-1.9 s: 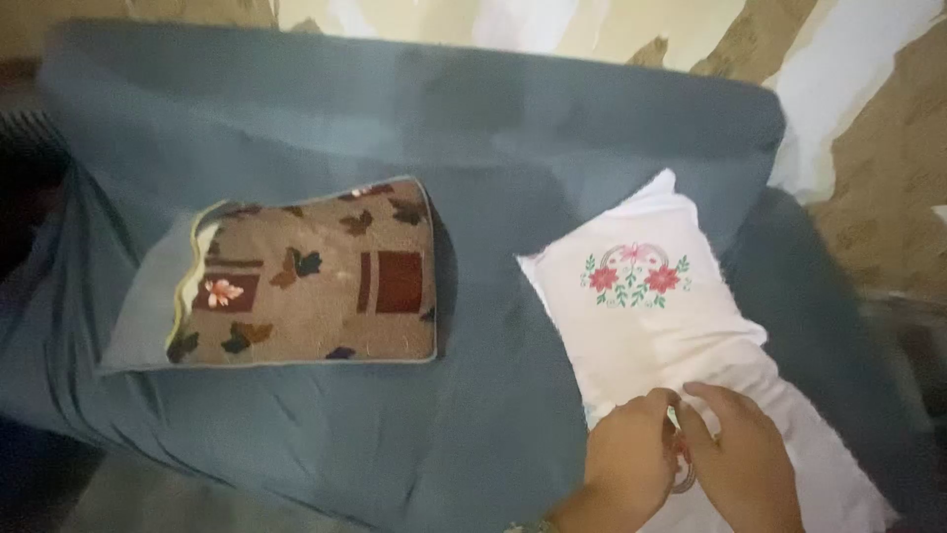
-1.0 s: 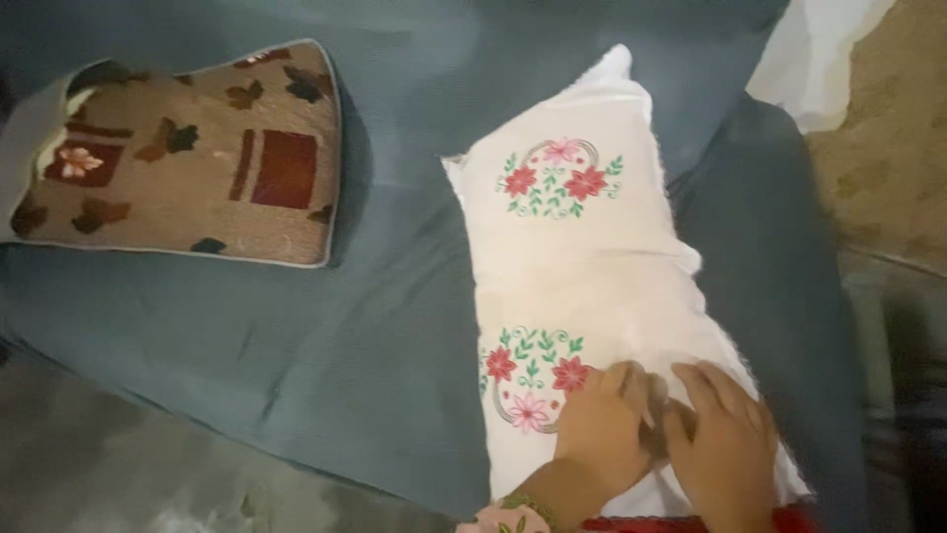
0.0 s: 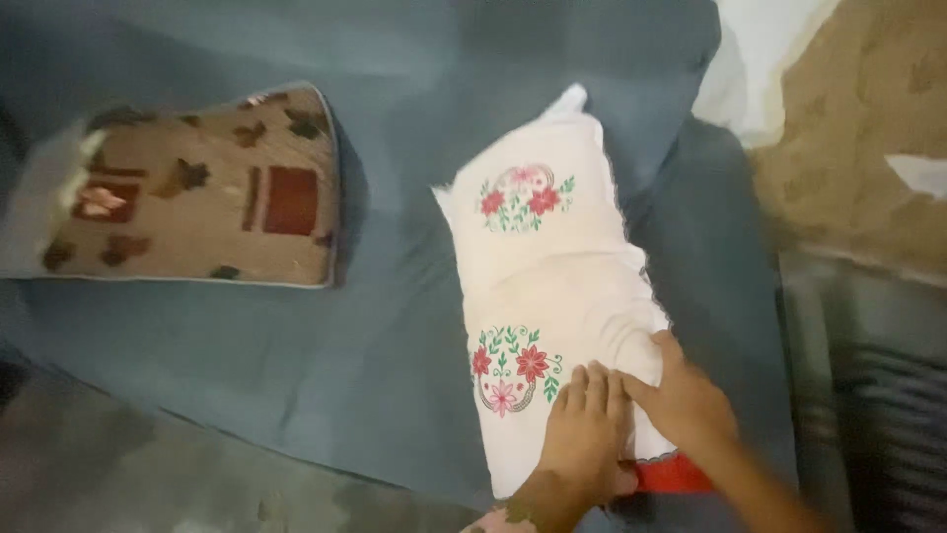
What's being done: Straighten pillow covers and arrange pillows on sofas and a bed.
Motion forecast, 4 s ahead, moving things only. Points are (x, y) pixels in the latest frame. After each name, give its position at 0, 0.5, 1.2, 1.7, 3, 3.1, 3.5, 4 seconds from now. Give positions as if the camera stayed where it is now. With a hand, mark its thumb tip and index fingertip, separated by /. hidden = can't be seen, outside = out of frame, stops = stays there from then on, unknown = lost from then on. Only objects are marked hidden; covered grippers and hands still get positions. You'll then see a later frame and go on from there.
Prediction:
white embroidered pillow with red trim: (550, 303) (559, 289) (620, 360) (646, 332) (641, 270) (648, 265) (625, 280) (609, 297)
left hand: (625, 480)/(608, 372) (727, 392)/(614, 266) (682, 252)/(619, 206) (675, 240)/(702, 164) (654, 70)/(594, 124) (652, 64)/(599, 119) (609, 63)/(580, 90) (645, 233)/(612, 108)
right hand: (619, 378)/(659, 338) (636, 217)/(626, 193) (735, 185)/(735, 190) (755, 171)/(741, 175) (667, 100)/(675, 73) (671, 88)/(685, 64) (646, 142)/(648, 73) (642, 140)/(634, 83)

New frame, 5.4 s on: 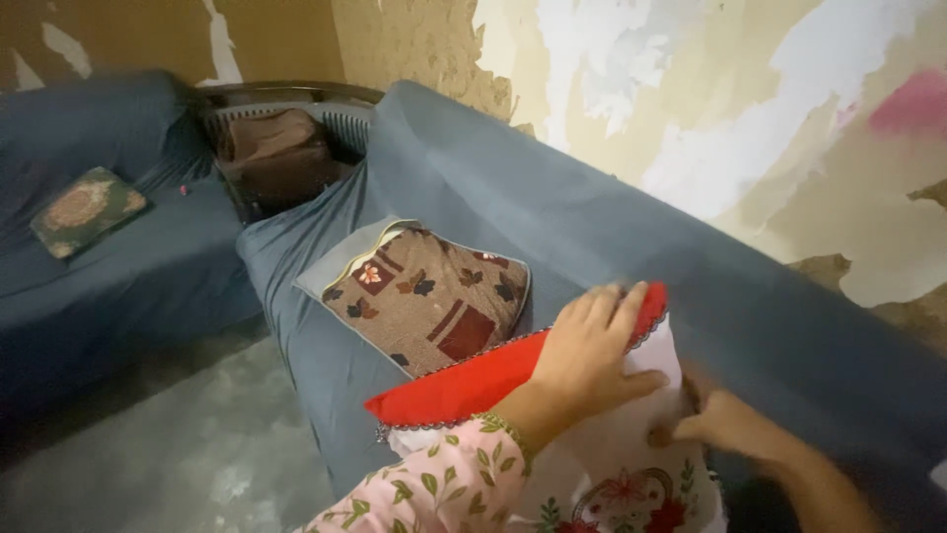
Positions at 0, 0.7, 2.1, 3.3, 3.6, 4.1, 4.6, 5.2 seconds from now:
white embroidered pillow with red trim: (584, 474) (509, 475) (134, 344) outside outside outside hidden hidden
left hand: (662, 379)/(636, 281) (547, 446)/(543, 370) (114, 347)/(105, 289) outside outside outside unknown
right hand: (657, 434)/(674, 366) (546, 487)/(565, 387) (106, 293)/(130, 286) outside outside outside unknown

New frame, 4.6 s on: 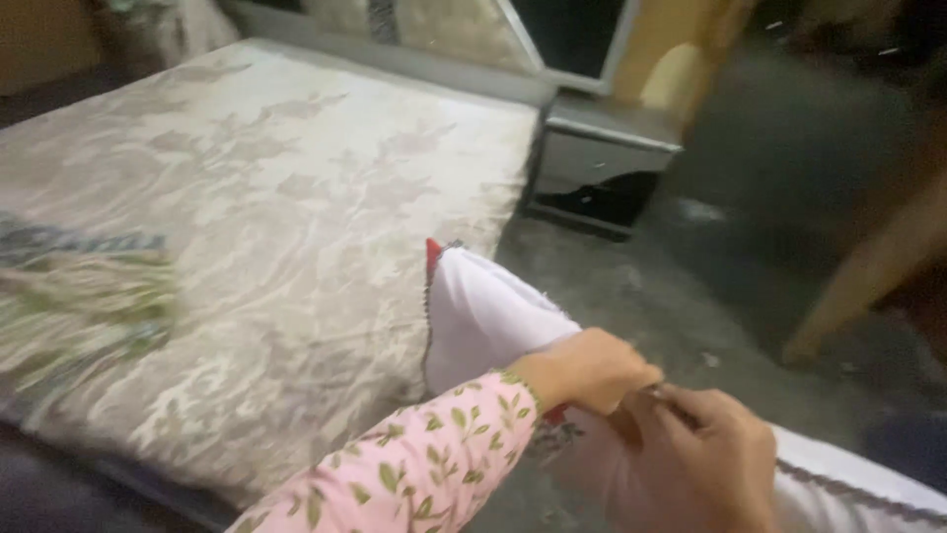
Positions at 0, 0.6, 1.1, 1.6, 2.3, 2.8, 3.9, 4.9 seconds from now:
white embroidered pillow with red trim: (614, 452) (439, 214) (357, 173) (341, 171) (306, 176) (299, 152) (244, 114) hidden
left hand: (622, 403)/(639, 391) (443, 202)/(437, 183) (352, 164)/(350, 141) (301, 150)/(301, 149) (284, 184)/(279, 170) (266, 135)/(253, 147) (156, 129)/(121, 147) outside
right hand: (646, 402)/(655, 389) (451, 182)/(449, 176) (366, 147)/(365, 143) (344, 157)/(342, 157) (302, 165)/(298, 161) (279, 156)/(278, 149) (167, 150)/(162, 137) outside

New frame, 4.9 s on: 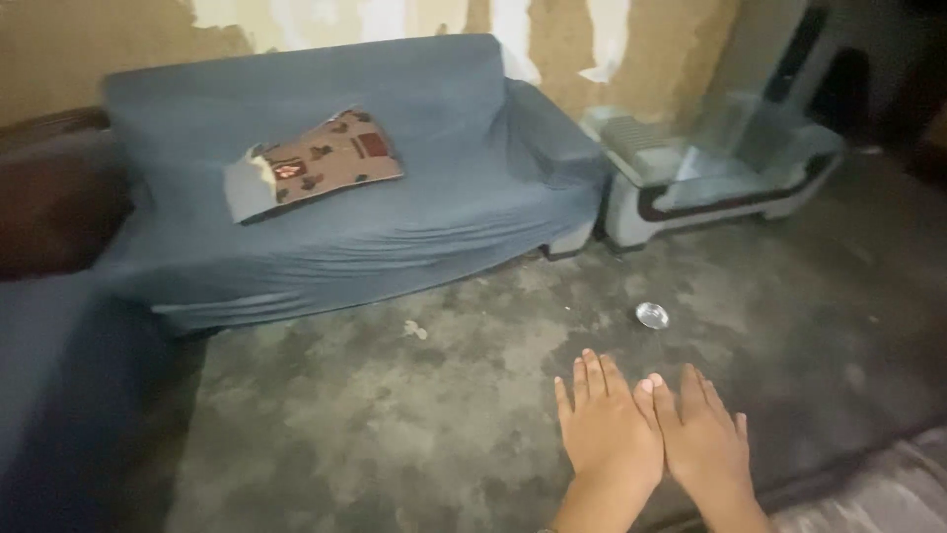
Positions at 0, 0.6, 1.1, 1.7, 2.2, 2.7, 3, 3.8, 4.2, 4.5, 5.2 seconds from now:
brown leaf-patterned pillow: (314, 167) (314, 167) (314, 167) (314, 167) (314, 167) (314, 167) (314, 167) (314, 167) (314, 167) (314, 167) (326, 190)
left hand: (640, 385)/(598, 356) (600, 287)/(565, 278) (518, 233)/(486, 232) (397, 158)/(373, 158) (376, 109)/(353, 111) (332, 87)/(309, 92) (308, 99)/(286, 101) (193, 126)/(172, 128) (193, 138)/(168, 133) (189, 133)/(173, 129) (181, 206)/(181, 196)
right hand: (654, 389)/(694, 368) (611, 287)/(631, 269) (527, 242)/(542, 229) (418, 172)/(441, 163) (397, 132)/(416, 127) (347, 102)/(360, 97) (322, 116)/(335, 98) (214, 138)/(231, 137) (210, 144)/(219, 136) (209, 146)/(216, 140) (205, 210)/(217, 195)

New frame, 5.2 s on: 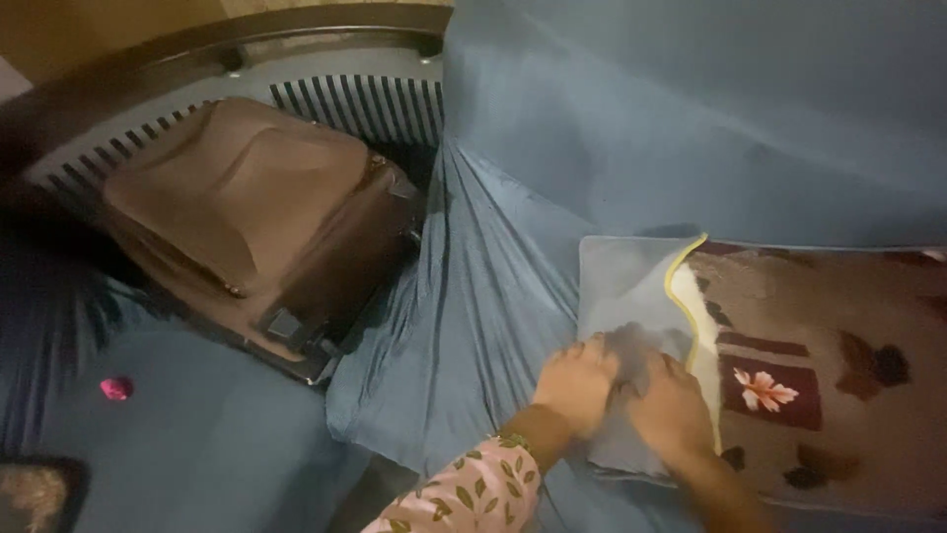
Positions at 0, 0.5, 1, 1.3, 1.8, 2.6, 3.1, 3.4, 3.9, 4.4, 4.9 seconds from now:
brown leaf-patterned pillow: (806, 370) (821, 420) (852, 417) (821, 401) (832, 443) outside outside outside outside outside outside
left hand: (605, 391)/(610, 364) (616, 466)/(654, 416) (652, 465)/(676, 413) (696, 448)/(712, 384) outside outside outside outside outside unknown
right hand: (626, 388)/(650, 354) (658, 433)/(668, 410) (677, 429)/(711, 419) (708, 411)/(714, 417) outside outside outside outside outside unknown

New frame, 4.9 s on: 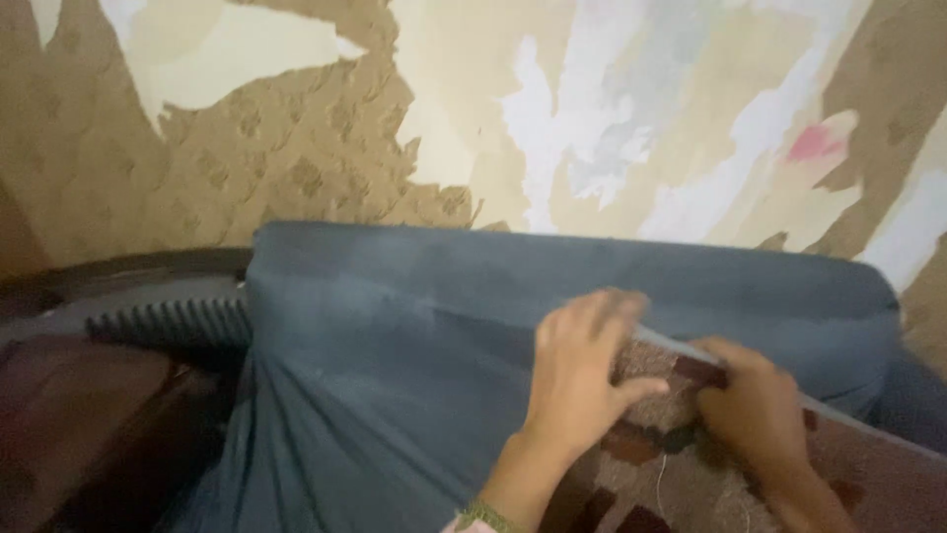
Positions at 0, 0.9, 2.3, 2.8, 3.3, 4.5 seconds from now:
brown leaf-patterned pillow: (725, 474) (729, 453) (693, 519) (680, 499) (666, 472) (632, 474)
left hand: (673, 395)/(648, 315) (590, 333)/(592, 365) (605, 428)/(616, 438) (623, 416)/(604, 411) (577, 357)/(563, 363) (587, 350)/(580, 327)
right hand: (709, 396)/(691, 346) (607, 335)/(649, 318) (659, 411)/(670, 417) (648, 410)/(658, 403) (588, 408)/(610, 444) (637, 431)/(632, 396)

